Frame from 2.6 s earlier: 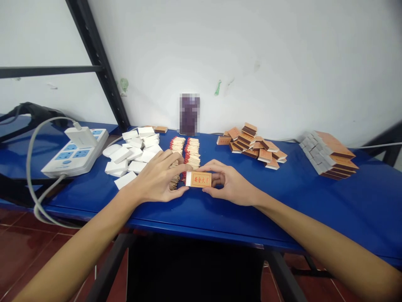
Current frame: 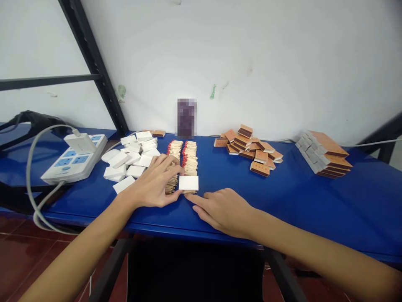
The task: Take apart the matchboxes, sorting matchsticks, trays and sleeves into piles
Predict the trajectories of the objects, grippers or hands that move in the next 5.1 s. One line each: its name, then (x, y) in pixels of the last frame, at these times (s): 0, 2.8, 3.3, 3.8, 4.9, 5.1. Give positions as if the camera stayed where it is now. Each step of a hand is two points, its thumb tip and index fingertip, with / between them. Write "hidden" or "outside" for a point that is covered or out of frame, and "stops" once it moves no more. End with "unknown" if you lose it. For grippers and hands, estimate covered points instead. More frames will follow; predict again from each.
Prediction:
orange matchbox sleeve: hidden (249, 170) (239, 164) (225, 170) (204, 184) (204, 176)
white matchbox tray: hidden hidden hidden hidden (197, 194) (189, 180)
right hand: (195, 208)/(189, 199) (243, 180)/(246, 172) (236, 170)/(237, 162) (223, 181)/(221, 163) (208, 190)/(206, 182) (207, 186)/(200, 171)

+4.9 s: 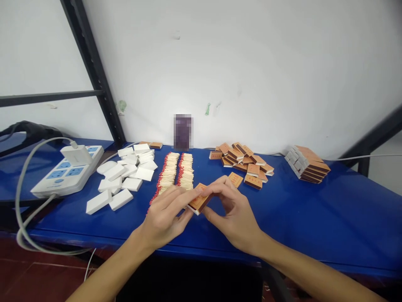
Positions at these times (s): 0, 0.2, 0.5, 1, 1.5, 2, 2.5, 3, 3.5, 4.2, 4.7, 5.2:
orange matchbox sleeve: (200, 198) (201, 190) (190, 194) (189, 206) (189, 209) (216, 207) (261, 166) hidden hidden hidden hidden hidden
white matchbox tray: (193, 209) (186, 194) (178, 192) (178, 204) (178, 209) (183, 207) (183, 206) (184, 207) (182, 193) (117, 187) stops
left hand: (190, 201)/(206, 192) (191, 197)/(195, 181) (185, 201)/(179, 183) (177, 212)/(183, 196) (178, 218)/(177, 205) (174, 216)/(174, 203) (174, 214)/(174, 202) (175, 213)/(177, 200) (174, 202)/(174, 189) (111, 196)/(109, 186) (176, 220)/(184, 192) (182, 214)/(194, 200)
right hand: (204, 205)/(202, 196) (204, 200)/(197, 185) (194, 203)/(187, 188) (195, 219)/(187, 200) (194, 219)/(188, 202) (220, 215)/(214, 201) (261, 168)/(266, 166) (245, 183)/(241, 178) (199, 219)/(201, 214) (218, 197)/(206, 182) (233, 187)/(221, 182) (236, 187)/(228, 181)

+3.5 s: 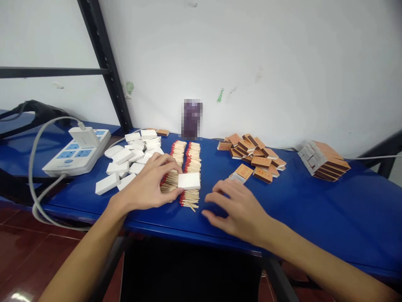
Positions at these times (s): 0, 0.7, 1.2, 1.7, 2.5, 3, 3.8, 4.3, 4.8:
white matchbox tray: (189, 180) (124, 171) (125, 172) (125, 172) hidden hidden hidden hidden hidden
orange matchbox sleeve: (243, 173) (241, 172) (240, 171) (248, 170) (244, 154) (224, 134) (213, 139) (213, 142) (212, 145)
white matchbox tray: hidden hidden hidden hidden (238, 155) (221, 133) hidden hidden (207, 146)
left hand: (181, 189)/(182, 176) (118, 179)/(116, 169) (183, 206)/(192, 179) (188, 201)/(201, 189) (218, 109)/(199, 120) (220, 125)/(212, 132) (202, 109)/(193, 115) (209, 131)/(205, 135) (203, 141)/(204, 143)
right hand: (206, 207)/(208, 203) (227, 188)/(215, 172) (241, 179)/(228, 173) (244, 179)/(236, 172) (228, 166)/(229, 150) (209, 141)/(219, 141) (212, 143)/(217, 145) (216, 148)/(213, 151) (208, 149)/(210, 151)

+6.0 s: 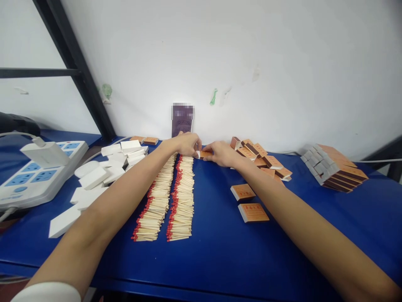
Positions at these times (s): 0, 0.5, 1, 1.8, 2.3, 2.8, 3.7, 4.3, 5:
orange matchbox sleeve: (206, 154) (213, 154) (221, 153) (223, 149) stops
white matchbox tray: (199, 154) (202, 155) (202, 155) (204, 155) (205, 152) (198, 135) hidden hidden hidden
orange matchbox sleeve: (244, 192) (244, 192) (244, 192) (244, 192) (244, 192) (244, 192) (241, 190) (216, 160) (210, 157)
white matchbox tray: hidden hidden hidden hidden hidden hidden (232, 191) (206, 163) (203, 157)
left hand: (197, 158)/(198, 153) (196, 158)/(199, 153) (196, 157)/(199, 153) (199, 158)/(200, 150) (200, 155)/(201, 149) (191, 142)/(193, 134) unknown
right hand: (205, 159)/(201, 154) (216, 159)/(210, 155) (223, 157)/(219, 153) (227, 151)/(222, 146) (251, 119)/(247, 124) (237, 155)/(225, 144) (246, 196)/(231, 187) (221, 165)/(209, 155) (215, 160)/(209, 158)

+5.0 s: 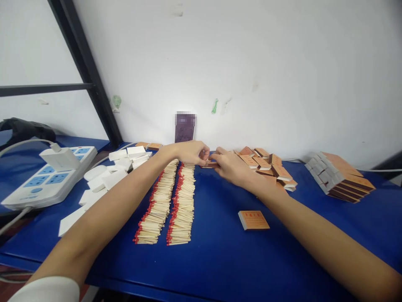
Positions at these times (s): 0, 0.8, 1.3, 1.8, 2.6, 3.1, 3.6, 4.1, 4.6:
orange matchbox sleeve: (212, 163) (217, 166) (247, 139) hidden hidden hidden hidden hidden hidden
white matchbox tray: (205, 163) (205, 165) (207, 165) (207, 163) (149, 141) (130, 153) hidden hidden hidden
orange matchbox sleeve: (254, 220) (254, 220) (254, 220) (254, 220) (254, 220) (244, 206) (214, 184) (211, 168) (224, 158)
white matchbox tray: hidden hidden hidden hidden (242, 221) (232, 205) (204, 186) (201, 169) (214, 156)
left hand: (205, 166)/(203, 164) (200, 172)/(201, 163) (201, 170)/(204, 162) (202, 169)/(204, 159) (148, 148)/(149, 133) (145, 164)/(153, 149) (214, 164)/(217, 152) (195, 170)/(205, 162) (213, 155)/(212, 157)
right hand: (217, 166)/(211, 164) (223, 169)/(214, 163) (244, 145)/(245, 136) (226, 159)/(222, 160) (228, 181)/(226, 185) (243, 215)/(240, 201) (215, 191)/(211, 179) (210, 176)/(209, 165) (219, 158)/(222, 157)

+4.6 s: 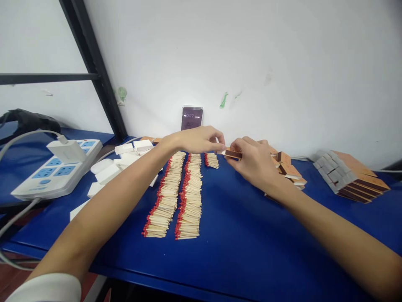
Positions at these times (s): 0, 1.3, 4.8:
orange matchbox sleeve: (233, 154) (219, 167) hidden
white matchbox tray: (223, 152) (210, 166) hidden
left hand: (223, 150)/(221, 153) (210, 170)/(211, 165) (152, 177)/(157, 167)
right hand: (228, 154)/(230, 153) (221, 172)/(214, 163) unknown

